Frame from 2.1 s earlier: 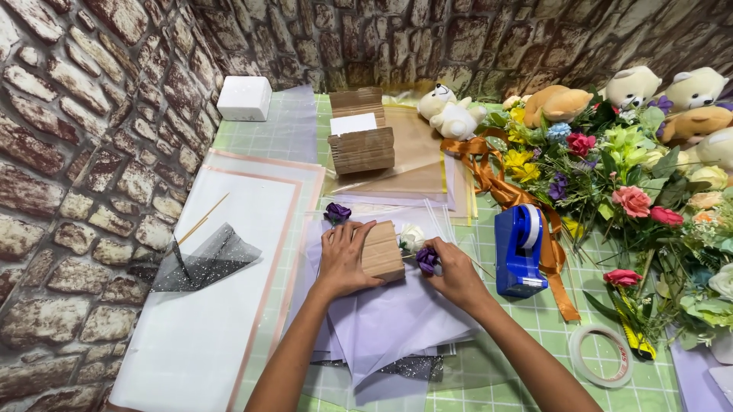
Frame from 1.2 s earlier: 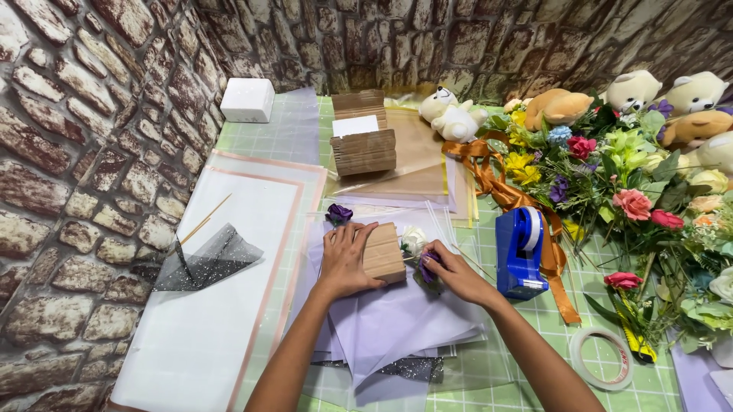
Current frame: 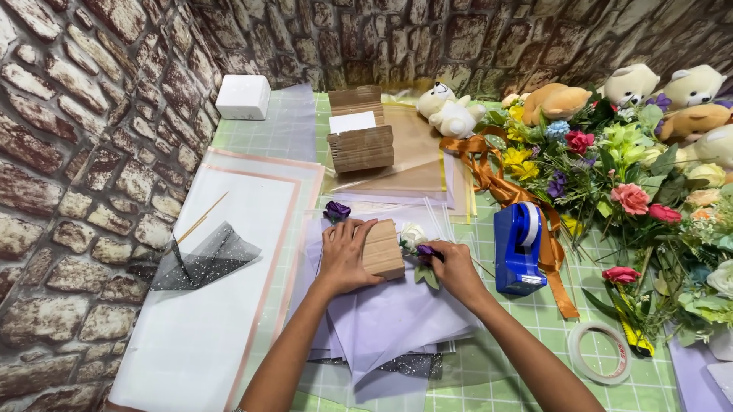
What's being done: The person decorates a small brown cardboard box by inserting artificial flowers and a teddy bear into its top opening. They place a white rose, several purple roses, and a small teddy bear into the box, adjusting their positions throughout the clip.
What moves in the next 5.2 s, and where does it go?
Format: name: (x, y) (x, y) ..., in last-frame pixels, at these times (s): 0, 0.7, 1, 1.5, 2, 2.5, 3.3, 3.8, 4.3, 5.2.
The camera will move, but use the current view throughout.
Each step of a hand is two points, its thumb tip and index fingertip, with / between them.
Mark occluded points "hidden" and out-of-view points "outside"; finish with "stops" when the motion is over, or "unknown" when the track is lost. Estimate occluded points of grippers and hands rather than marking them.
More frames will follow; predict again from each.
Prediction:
small brown cardboard box: (376, 252) (375, 234) stops
purple rose with leaves: (425, 252) (420, 235) (413, 234) (414, 234) (425, 236) (426, 238) (441, 232) (440, 237) (434, 238) (427, 244)
left hand: (378, 283)/(376, 222) (379, 263)/(376, 205) stops
right hand: (430, 255)/(419, 249) (429, 237)/(417, 230) (420, 240)/(413, 230) (408, 243)/(412, 231) (415, 245)/(417, 235) (416, 240)/(411, 237) (440, 247)/(440, 205) (431, 245)/(438, 234) (429, 237)/(426, 237) (424, 236)/(427, 239)

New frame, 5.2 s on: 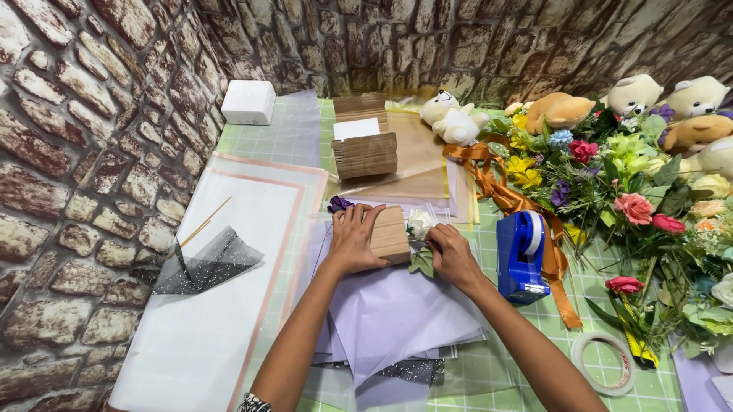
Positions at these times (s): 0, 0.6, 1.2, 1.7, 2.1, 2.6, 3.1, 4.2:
right hand: (427, 243)/(429, 245) (423, 244)/(423, 246) (424, 245)/(424, 246) (426, 252)/(423, 240) (416, 254)/(422, 252) (434, 252)/(443, 252) (431, 245)/(430, 238) (438, 250)/(426, 246)

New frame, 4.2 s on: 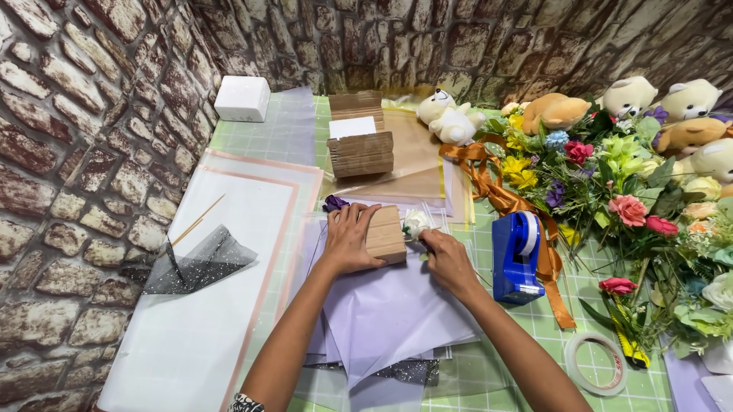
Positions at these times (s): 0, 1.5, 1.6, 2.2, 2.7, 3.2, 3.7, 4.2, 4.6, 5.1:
purple rose with leaves: hidden hidden hidden hidden hidden (415, 254) (420, 248) (424, 242) (425, 241) (426, 249)
right hand: (434, 250)/(421, 246) (426, 252)/(417, 247) (426, 252)/(416, 247) (424, 253)/(415, 250) (424, 253)/(414, 250) (419, 252)/(411, 248) (416, 249)/(411, 247) (425, 249)/(419, 236) (450, 240)/(439, 233) (440, 256)/(431, 235)

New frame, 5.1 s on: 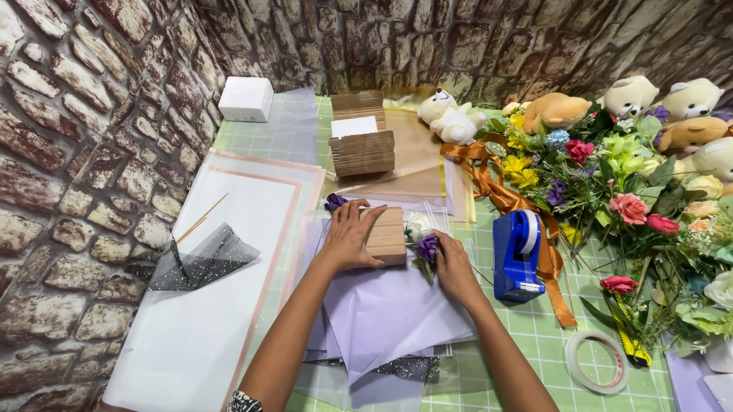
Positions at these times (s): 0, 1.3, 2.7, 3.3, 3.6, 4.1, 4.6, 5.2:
purple rose with leaves: (427, 246) (419, 246) (417, 242) (414, 241) (410, 242) (417, 244) (420, 241) (422, 235)
right hand: (441, 253)/(432, 233) (429, 257)/(422, 247) (427, 248)/(425, 251) (424, 247)/(422, 252) (419, 248)/(416, 252) (413, 250)/(422, 257) (437, 220)/(438, 225) (402, 232)/(412, 216)

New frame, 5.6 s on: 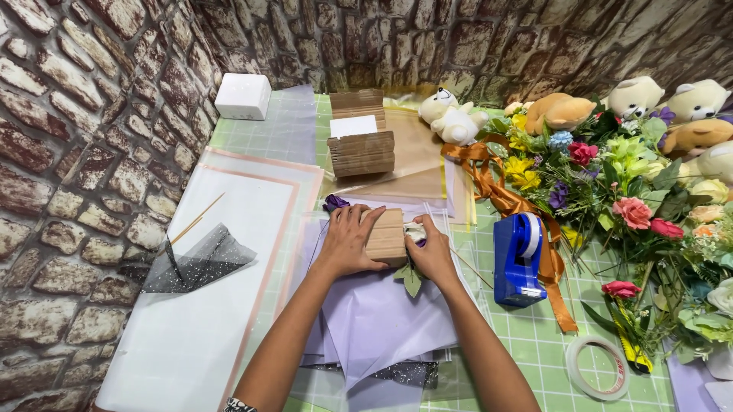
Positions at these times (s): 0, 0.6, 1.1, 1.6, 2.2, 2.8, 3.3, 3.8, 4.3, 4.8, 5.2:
small brown cardboard box: (377, 238) (377, 239) (379, 240) (376, 238) (367, 237) (367, 237) (372, 239) (353, 225) (352, 228) (355, 234) (355, 234)
purple rose with leaves: (420, 241) (420, 244) (419, 245) (384, 265) stops
purple rose on thin stem: (334, 204) (334, 204) (334, 204) (334, 204) (325, 201) (440, 246) (472, 246) (470, 257) (466, 261) (457, 264) (472, 263)
white rose: (415, 231) (408, 231) (412, 232) (394, 248) stops
left hand: (383, 269)/(384, 210) (381, 268)/(386, 210) (383, 270)/(386, 210) (386, 268)/(382, 219) (316, 217)/(316, 208) (425, 240)/(421, 245) (410, 248)/(366, 212) (371, 250)/(367, 201) (372, 217)/(371, 205) (375, 217)/(370, 211) (375, 216)/(369, 211)
right hand: (406, 239)/(412, 225) (415, 244)/(406, 225) (412, 240)/(405, 224) (440, 236)/(431, 236) (433, 250)/(431, 232) (427, 268)/(450, 242) (456, 250)/(470, 243) (460, 258)/(468, 246) (456, 263)/(460, 249) (440, 258)/(450, 251) (423, 255)/(428, 258)

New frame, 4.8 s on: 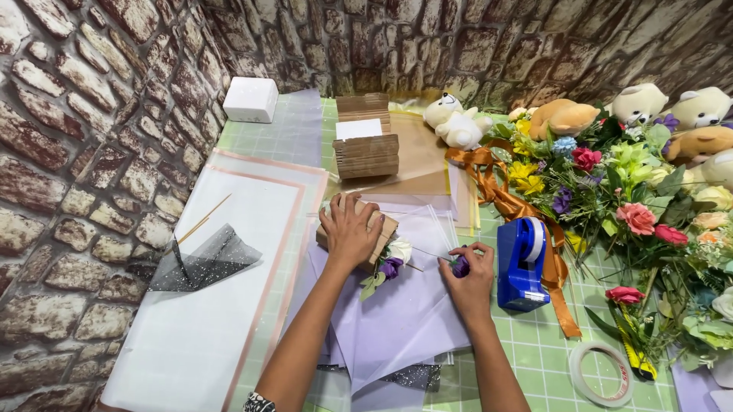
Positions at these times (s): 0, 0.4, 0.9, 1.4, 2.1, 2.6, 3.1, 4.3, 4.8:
purple rose on thin stem: (460, 267) (476, 265) (494, 264) (473, 260) (473, 263) (466, 266) (449, 250) hidden hidden
right hand: (444, 261)/(453, 253) (427, 257)/(432, 261) (446, 245)/(438, 245) (424, 243)/(417, 246) (418, 245)/(419, 248) (416, 244)/(414, 248) (408, 236)/(400, 238) (414, 240)/(414, 244) (411, 242)/(396, 242)

